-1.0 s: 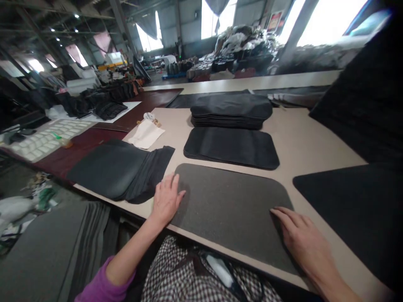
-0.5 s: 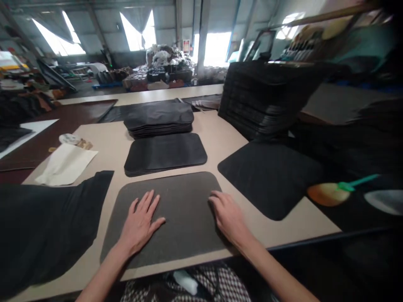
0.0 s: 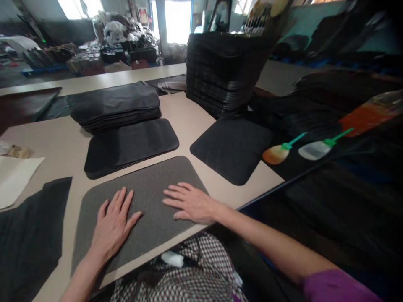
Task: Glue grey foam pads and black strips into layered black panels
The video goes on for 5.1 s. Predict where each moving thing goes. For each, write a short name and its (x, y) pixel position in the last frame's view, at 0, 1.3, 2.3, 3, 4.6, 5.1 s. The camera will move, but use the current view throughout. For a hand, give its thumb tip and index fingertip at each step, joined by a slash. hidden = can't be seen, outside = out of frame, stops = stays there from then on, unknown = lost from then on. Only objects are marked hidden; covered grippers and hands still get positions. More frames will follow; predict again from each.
amber glue bottle with green nozzle: (276, 154) (276, 154) (276, 154) (276, 154) hidden (138, 207)
left hand: (138, 213)/(133, 192) (155, 195)/(161, 175) (183, 175)/(180, 157) (126, 204)/(121, 187) (131, 210)/(124, 193) (145, 218)/(140, 201)
right hand: (174, 219)/(165, 201) (160, 240)/(147, 241) (163, 263)/(145, 247) (149, 217)/(142, 215) unknown

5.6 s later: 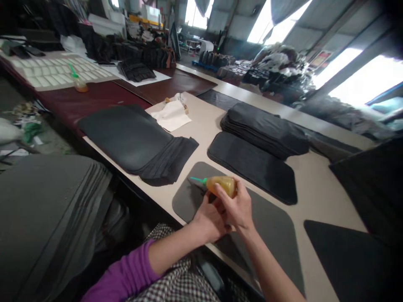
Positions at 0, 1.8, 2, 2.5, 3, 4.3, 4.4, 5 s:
amber glue bottle with green nozzle: (220, 186) (234, 177) (231, 170) (249, 178) (296, 209) (318, 263) (311, 272) (233, 244)
left hand: (235, 223)/(238, 205) (243, 229)/(239, 206) (244, 229)/(239, 204) (243, 230)/(239, 205) (239, 227)/(240, 207) (229, 208)/(231, 192) (218, 205)/(221, 195) (199, 203)/(206, 199)
right hand: (217, 185)/(226, 178) (232, 176)/(239, 167) (226, 171)/(234, 161) (243, 181)/(250, 169) (293, 212)/(302, 199) (326, 270)/(332, 255) (314, 281)/(316, 260) (216, 244)/(226, 220)

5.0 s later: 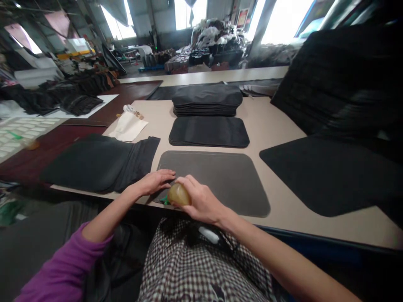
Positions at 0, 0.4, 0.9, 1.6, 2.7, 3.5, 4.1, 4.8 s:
amber glue bottle with green nozzle: (179, 195) (222, 195) (311, 210) (314, 190) (299, 165) (389, 256) (338, 243) (387, 246)
left hand: (170, 185)/(176, 179) (171, 186)/(176, 179) (170, 187)/(175, 179) (170, 188)/(175, 179) (170, 187)/(176, 178) (181, 191)/(189, 184) (212, 189)/(224, 187) (213, 190)/(224, 187)
right hand: (175, 204)/(175, 184) (217, 202)/(217, 183) (303, 214)/(301, 194) (308, 191)/(321, 180) (294, 163)/(308, 158) (390, 255)/(400, 242) (328, 248)/(337, 231) (370, 247)/(389, 233)

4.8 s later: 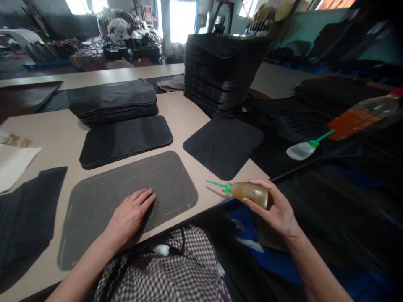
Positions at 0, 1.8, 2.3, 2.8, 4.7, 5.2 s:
amber glue bottle with green nozzle: (249, 194) hidden hidden hidden (269, 155) (269, 155)
black strip: hidden hidden hidden (23, 211) (162, 197) (163, 195)
left hand: (144, 206)/(155, 196) (49, 244)/(61, 229) (18, 234)/(28, 215) (19, 224)/(33, 218) (148, 161)/(150, 162) (150, 157)/(150, 153)

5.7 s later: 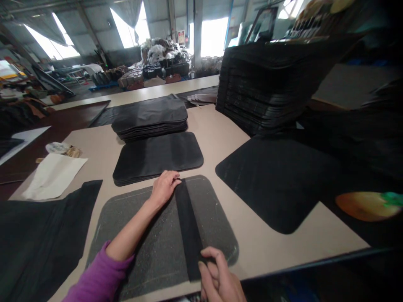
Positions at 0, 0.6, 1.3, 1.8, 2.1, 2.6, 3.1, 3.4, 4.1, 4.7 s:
black strip: hidden hidden hidden (69, 226) (57, 271) outside (127, 258) (129, 246) (123, 244) (123, 243)
left hand: (179, 181)/(179, 178) (182, 196)/(182, 190) (160, 201)/(163, 189) (68, 241)/(76, 240) (52, 290)/(68, 274) (95, 288)/(110, 261) (124, 201)/(126, 204) (130, 194)/(131, 195) (131, 202)/(134, 200) (130, 207)/(132, 202)
right hand: (200, 260)/(198, 257) (200, 265)/(202, 263) (213, 278)/(195, 263) (165, 297)/(156, 287) outside/(114, 290) outside (135, 279)/(139, 247) (132, 272)/(132, 268) (123, 278)/(125, 281) (122, 286)/(123, 285)

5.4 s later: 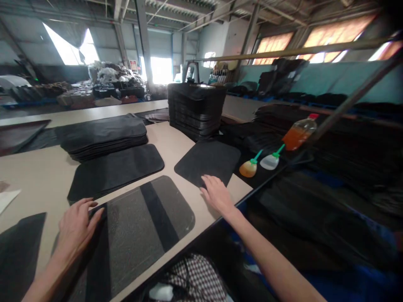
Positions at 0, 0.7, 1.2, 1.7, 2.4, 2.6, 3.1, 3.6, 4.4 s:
black rounded lining panel: (208, 163) (212, 165) (202, 194) (204, 189) (131, 233) (134, 229) (136, 228) stops
left hand: (102, 209)/(98, 203) (197, 186)/(194, 184) (188, 197)/(187, 194) (170, 206)/(166, 196) (65, 255)/(52, 249) (66, 253)/(50, 248) (67, 254)/(52, 249) stops
right hand: (202, 189)/(201, 182) (216, 187)/(215, 193) (222, 165)/(223, 162) (221, 164)/(224, 163) (175, 195)/(182, 198) stops

